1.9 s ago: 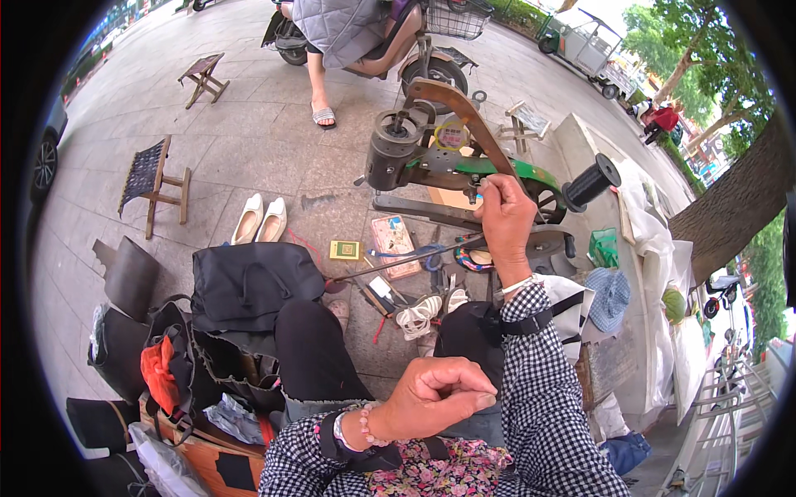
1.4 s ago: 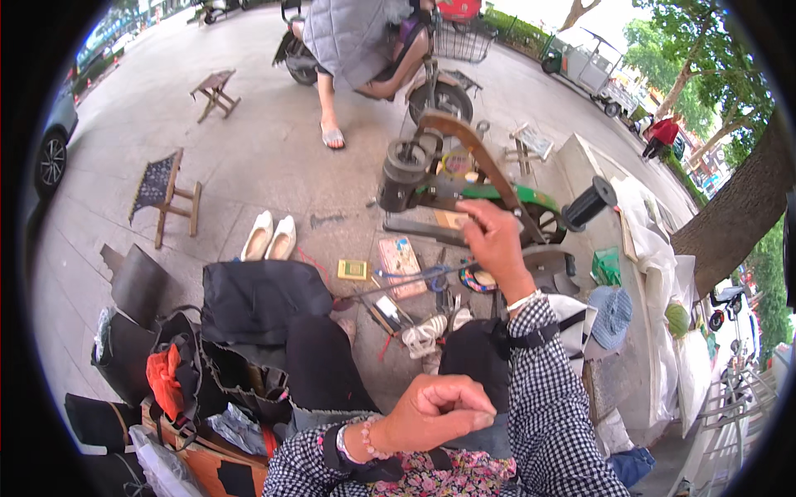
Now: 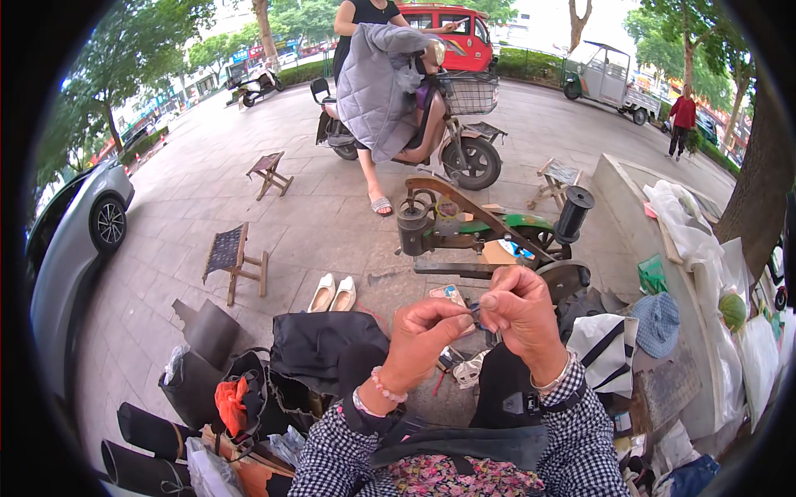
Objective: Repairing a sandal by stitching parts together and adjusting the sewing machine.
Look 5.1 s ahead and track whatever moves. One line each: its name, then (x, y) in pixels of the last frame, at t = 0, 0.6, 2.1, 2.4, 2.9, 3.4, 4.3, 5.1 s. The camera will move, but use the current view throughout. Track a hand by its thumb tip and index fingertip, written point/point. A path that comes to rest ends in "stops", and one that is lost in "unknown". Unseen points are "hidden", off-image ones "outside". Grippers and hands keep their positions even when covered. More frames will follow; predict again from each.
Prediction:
thin sewing thread: (478, 316) (456, 191) (449, 187) (417, 193) (405, 186) (392, 161) (413, 184) (411, 183)
left hand: (462, 316)/(466, 311) (417, 220)/(414, 225) (450, 197)/(451, 201) (425, 202)/(426, 207) (418, 217)/(414, 211) (399, 179)/(402, 160) (398, 182)/(396, 181) (389, 178)/(394, 179)
right hand: (489, 293)/(503, 301) (501, 149)/(498, 153) (439, 164)/(449, 176) (415, 180)/(419, 176) (404, 161)/(410, 158) (385, 150)/(384, 156) (437, 198)/(441, 185) (435, 202)/(438, 185)

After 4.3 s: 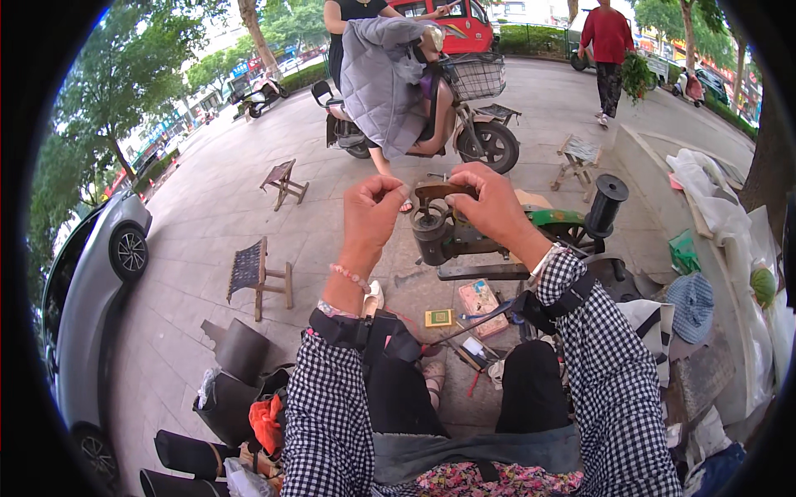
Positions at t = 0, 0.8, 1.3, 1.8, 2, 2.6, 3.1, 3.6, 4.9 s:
thin sewing thread: (425, 189) (423, 188) (427, 184) (434, 182) (439, 185) (408, 187) (421, 184) (414, 182) (405, 177)
left hand: (408, 189)/(406, 188) (398, 185)/(404, 185) (409, 180)/(411, 177) (432, 194)/(429, 189) (435, 197)/(435, 186) (402, 188)/(400, 187) (414, 188)/(416, 184) (409, 185)/(411, 185) (380, 141)/(375, 139)
right hand: (453, 200)/(456, 185) (452, 206)/(453, 186) (446, 188)/(449, 164) (447, 177)/(454, 185) (445, 180)/(456, 189) (461, 207)/(463, 185) (466, 218)/(464, 188) (463, 219)/(462, 190) (511, 388)/(511, 385)

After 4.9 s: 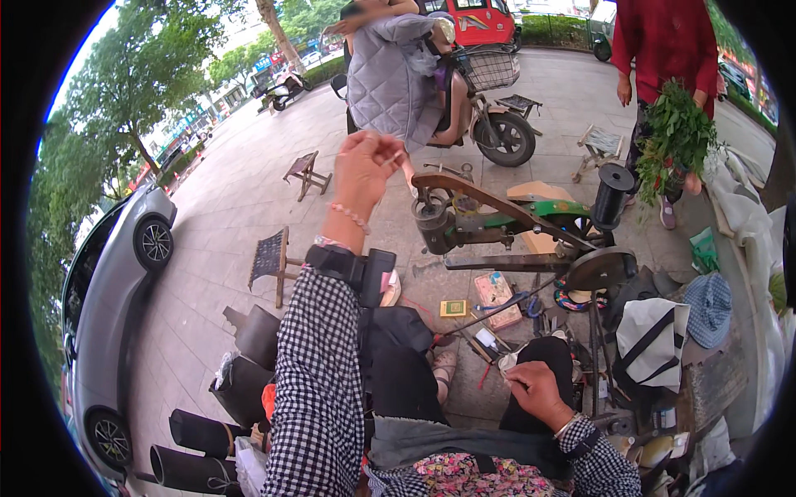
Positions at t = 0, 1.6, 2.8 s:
left hand: (382, 134)/(378, 132) (445, 262)/(439, 263) (513, 366)/(511, 365)
right hand: (513, 382)/(512, 378) (473, 232)/(485, 243) (594, 388)/(601, 365)

